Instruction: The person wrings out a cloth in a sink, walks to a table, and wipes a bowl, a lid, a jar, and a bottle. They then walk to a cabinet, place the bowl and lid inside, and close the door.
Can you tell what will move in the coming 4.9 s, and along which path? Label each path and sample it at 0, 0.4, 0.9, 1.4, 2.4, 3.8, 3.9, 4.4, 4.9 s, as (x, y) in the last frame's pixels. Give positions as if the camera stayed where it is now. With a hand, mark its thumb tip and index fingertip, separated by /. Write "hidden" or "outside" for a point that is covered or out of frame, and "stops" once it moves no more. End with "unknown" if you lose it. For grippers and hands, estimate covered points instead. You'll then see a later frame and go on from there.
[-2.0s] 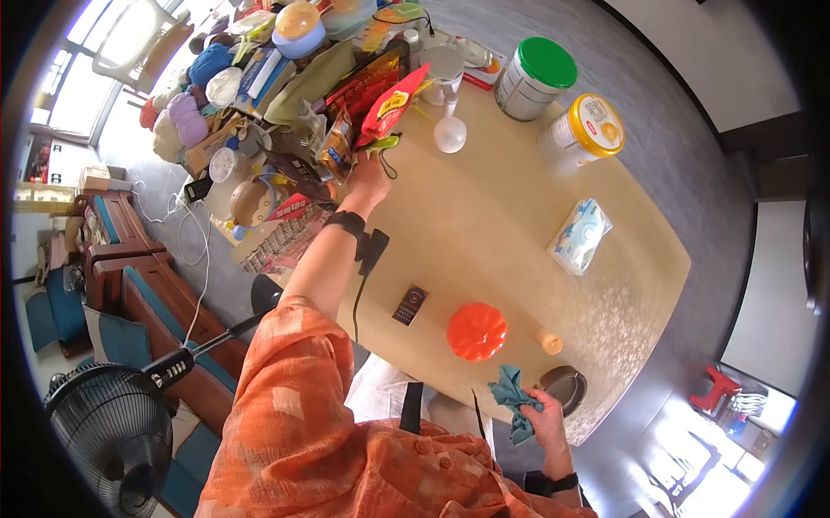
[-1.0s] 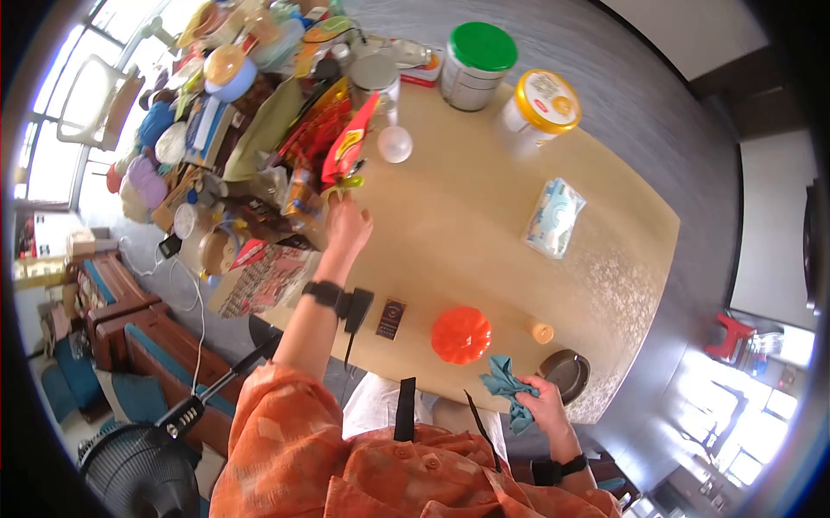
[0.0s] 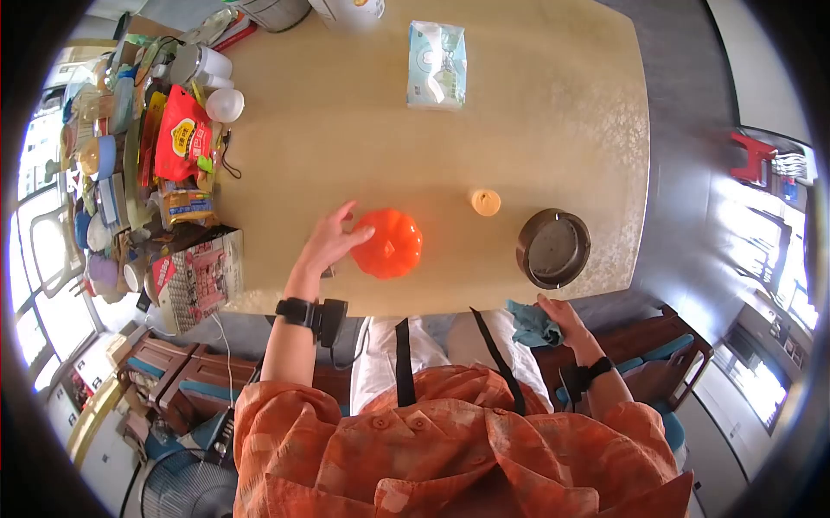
teal cloth: (532, 324) (546, 305) (563, 322) (618, 316) (747, 229) outside outside outside outside
orange pumpkin-shaped lidded bowl: (386, 242) (429, 250) (485, 295) (603, 338) (722, 191) (608, 45) (603, 49) stops
white tub with yellow lid: (350, 10) (350, 10) (350, 10) (350, 10) (350, 10) (350, 10) (350, 10) (350, 10) outside
left hand: (373, 227)/(356, 200) (429, 259)/(407, 232) (496, 310)/(484, 271) (619, 353)/(615, 321) (731, 193)/(718, 186) (621, 46)/(604, 52) (619, 53)/(601, 57) (633, 62)/(636, 86) outside
right hand: (538, 298)/(530, 311) (561, 280)/(545, 289) (575, 307)/(562, 308) (624, 308)/(619, 306) (753, 220)/(746, 218) outside unknown

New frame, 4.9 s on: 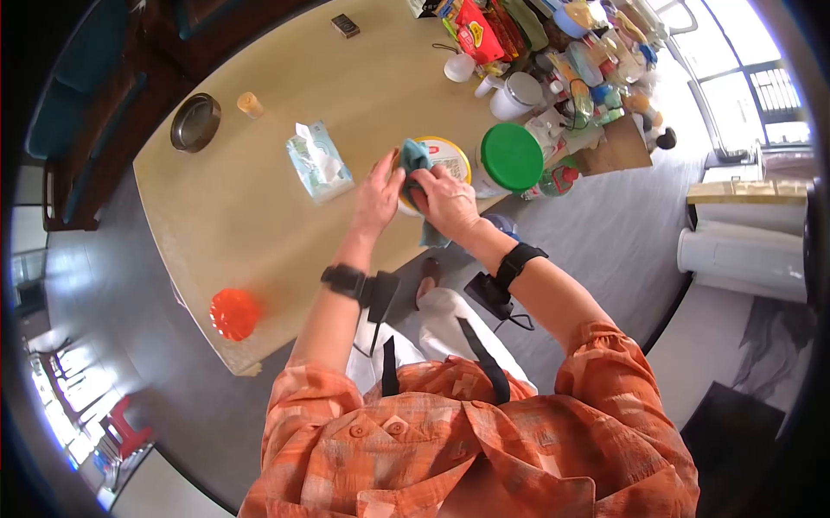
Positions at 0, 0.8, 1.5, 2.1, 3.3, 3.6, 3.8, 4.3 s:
teal cloth: (418, 168) (510, 243) (493, 158) (468, 224) (414, 188) (397, 164) (402, 163) (434, 83)
white tub with yellow lid: (438, 168) (432, 178) (433, 174) (431, 176) (393, 144) (374, 124) (371, 124) (367, 127)
can with green lid: (507, 161) (507, 161) (470, 116) (454, 102) stops
light blue tissue pack: (318, 162) (318, 162) (318, 162) (318, 162) (318, 162) (294, 137) stops
left hand: (396, 173)/(393, 153) (413, 152)/(409, 137) (449, 107)/(442, 89) (423, 170)/(402, 158) (285, 182)/(288, 182) (286, 173)/(295, 171) (300, 180)/(309, 180) (375, 160)/(379, 160)
right hand: (415, 190)/(417, 181) (503, 219)/(506, 213) (489, 119)/(482, 141) (456, 188)/(444, 192) (413, 144)/(404, 156) (396, 122)/(390, 131) (405, 123)/(398, 133) (433, 111)/(434, 99)

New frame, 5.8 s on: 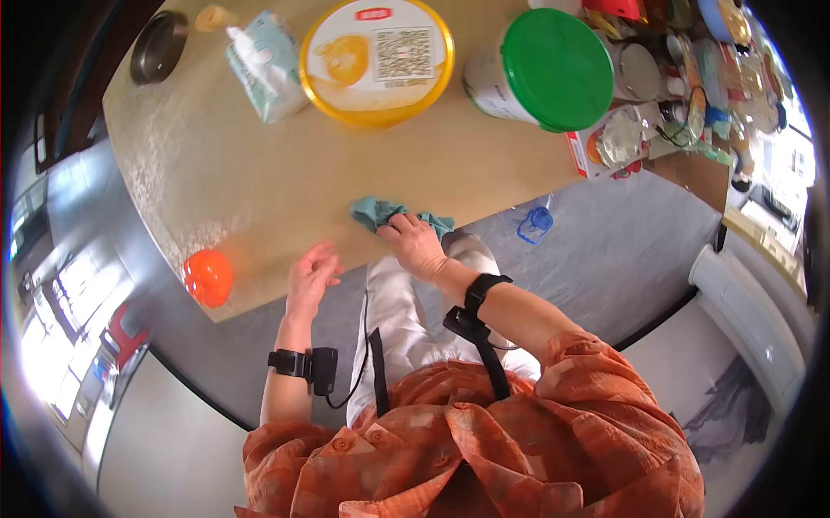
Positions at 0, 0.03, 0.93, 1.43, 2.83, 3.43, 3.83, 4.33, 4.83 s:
teal cloth: (392, 215) (387, 218) (258, 298) (280, 156) (419, 383) (537, 353) (577, 321) (632, 289) (692, 277)
orange pumpkin-shaped lidded bowl: (207, 277) (207, 277) (207, 277) (208, 276) (386, 353) (387, 203) (402, 175) (425, 183) (425, 183)
left hand: (335, 255)/(331, 243) (331, 258)/(328, 247) (203, 316)/(207, 308) (192, 288)/(191, 273) (363, 387)/(374, 345) (374, 208)/(366, 192) (391, 174)/(381, 158) (511, 201)/(481, 156) (743, 99)/(736, 63)
right hand: (399, 239)/(387, 225) (404, 237)/(391, 224) (268, 312)/(259, 308) (273, 155)/(267, 142) (422, 352)/(411, 338) (555, 340)/(544, 329) (598, 308)/(585, 295) (648, 277)/(636, 267) (702, 267)/(694, 259)

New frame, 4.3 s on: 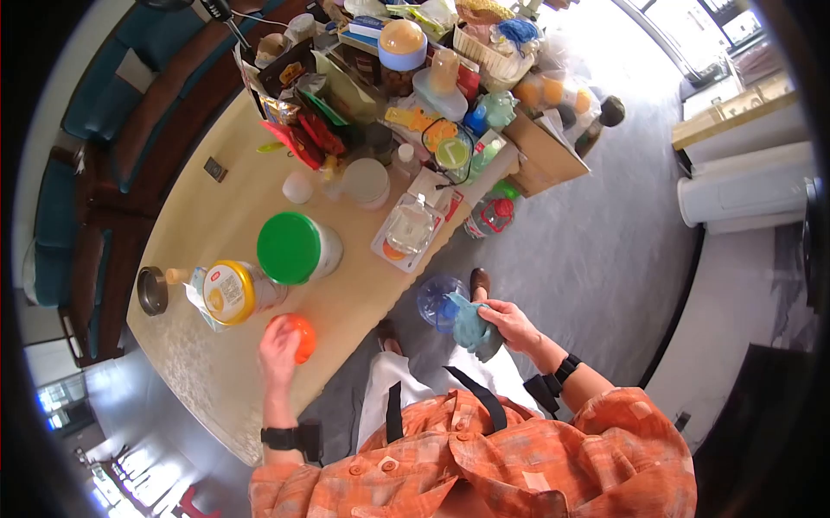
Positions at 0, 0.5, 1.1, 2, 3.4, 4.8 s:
teal cloth: (473, 328) (570, 263) (562, 202) (463, 205) (547, 255) (485, 277)
translucent amber bottle: (444, 71) (451, 70) (451, 103) (489, 226) (444, 66) (445, 69)
left hand: (296, 329)/(281, 314) (462, 82)/(428, 68) (460, 130)/(456, 121) (492, 265)/(500, 244) (461, 83)/(438, 64) (365, 200)/(342, 184)
right hand: (480, 309)/(469, 309) (575, 244)/(564, 246) (590, 193)/(571, 180) (478, 170)/(466, 182) (558, 226)/(546, 241) (490, 242)/(479, 258)

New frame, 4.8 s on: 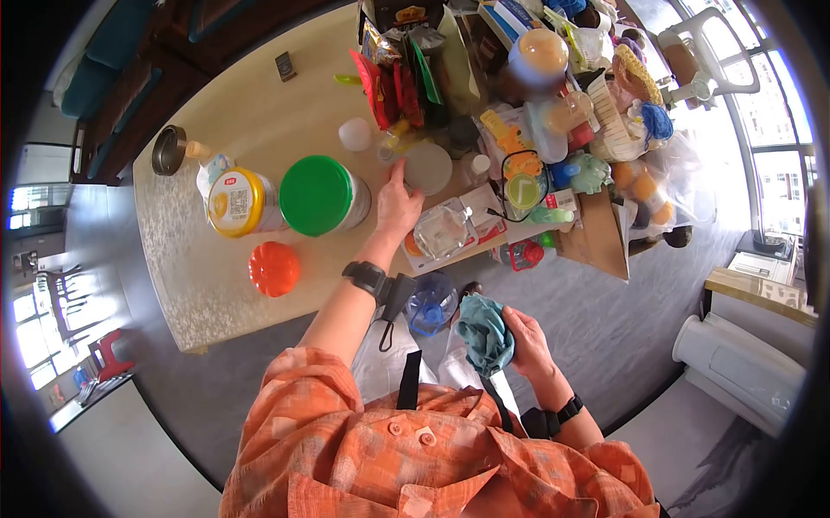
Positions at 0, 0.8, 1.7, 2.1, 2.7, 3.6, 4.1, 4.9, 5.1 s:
teal cloth: (484, 333) (502, 333) (559, 287) (433, 279) (422, 282) (435, 256) (440, 256) (448, 265) (435, 253)
dark bottle with black cap and green label: (462, 135) (463, 132) (484, 244) (416, 298) (369, 301) (407, 305) (420, 305) (449, 308) (474, 296)
left hand: (417, 189)/(403, 159) (467, 149)/(452, 114) (489, 270)/(492, 217) (438, 320)/(431, 275) (384, 331)/(380, 280) (428, 308)/(427, 278) (425, 323)/(423, 287) (443, 330)/(443, 289) (473, 322)/(471, 276)
right hand: (508, 306)/(488, 312) (525, 308)/(506, 313) (588, 304)/(572, 262) (433, 280)/(430, 255) (420, 264)/(404, 267) (414, 283)/(425, 263) (439, 257)/(440, 253) (447, 254)/(436, 257) (471, 256)/(453, 251)

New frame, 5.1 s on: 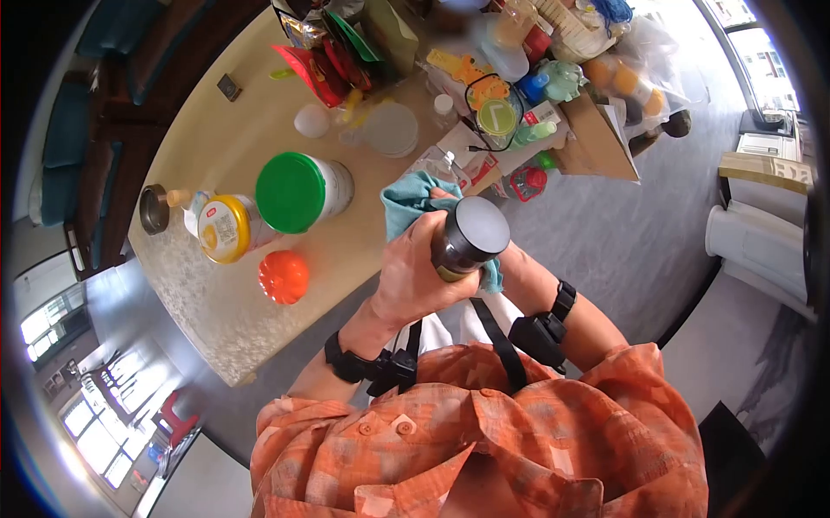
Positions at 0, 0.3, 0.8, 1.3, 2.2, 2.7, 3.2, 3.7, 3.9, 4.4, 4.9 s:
teal cloth: (415, 207) (441, 279) (503, 267) (526, 271) (539, 271) (558, 270) (557, 271) (485, 339) (500, 352) (613, 335) (708, 308)
orange pumpkin-shaped lidded bowl: (283, 277) (283, 277) (283, 277) (283, 277) (283, 277) (283, 277) (283, 277) (284, 276) (284, 271) (342, 291) (619, 251)
dark bottle with black cap and green label: (467, 240) (408, 175) (388, 107) (400, 67) (407, 85) stops
left hand: (475, 267)/(455, 219) (444, 184)/(426, 169) (401, 99)/(384, 79) (431, 61)/(399, 42) (426, 89)/(394, 63) (421, 105)/(389, 71) (287, 311)/(267, 306) (285, 289)/(279, 284) (284, 281)/(269, 282) (339, 293)/(319, 289) (628, 253)/(617, 233)
right hand: (454, 198)/(434, 199) (423, 248)/(413, 252) (507, 243)/(495, 252) (537, 246)/(523, 256) (552, 249)/(539, 258) (570, 246)/(557, 253) (563, 244)/(552, 252) (492, 316)/(482, 324) (509, 331)/(498, 337) (627, 320)/(614, 323) (719, 297)/(712, 293)

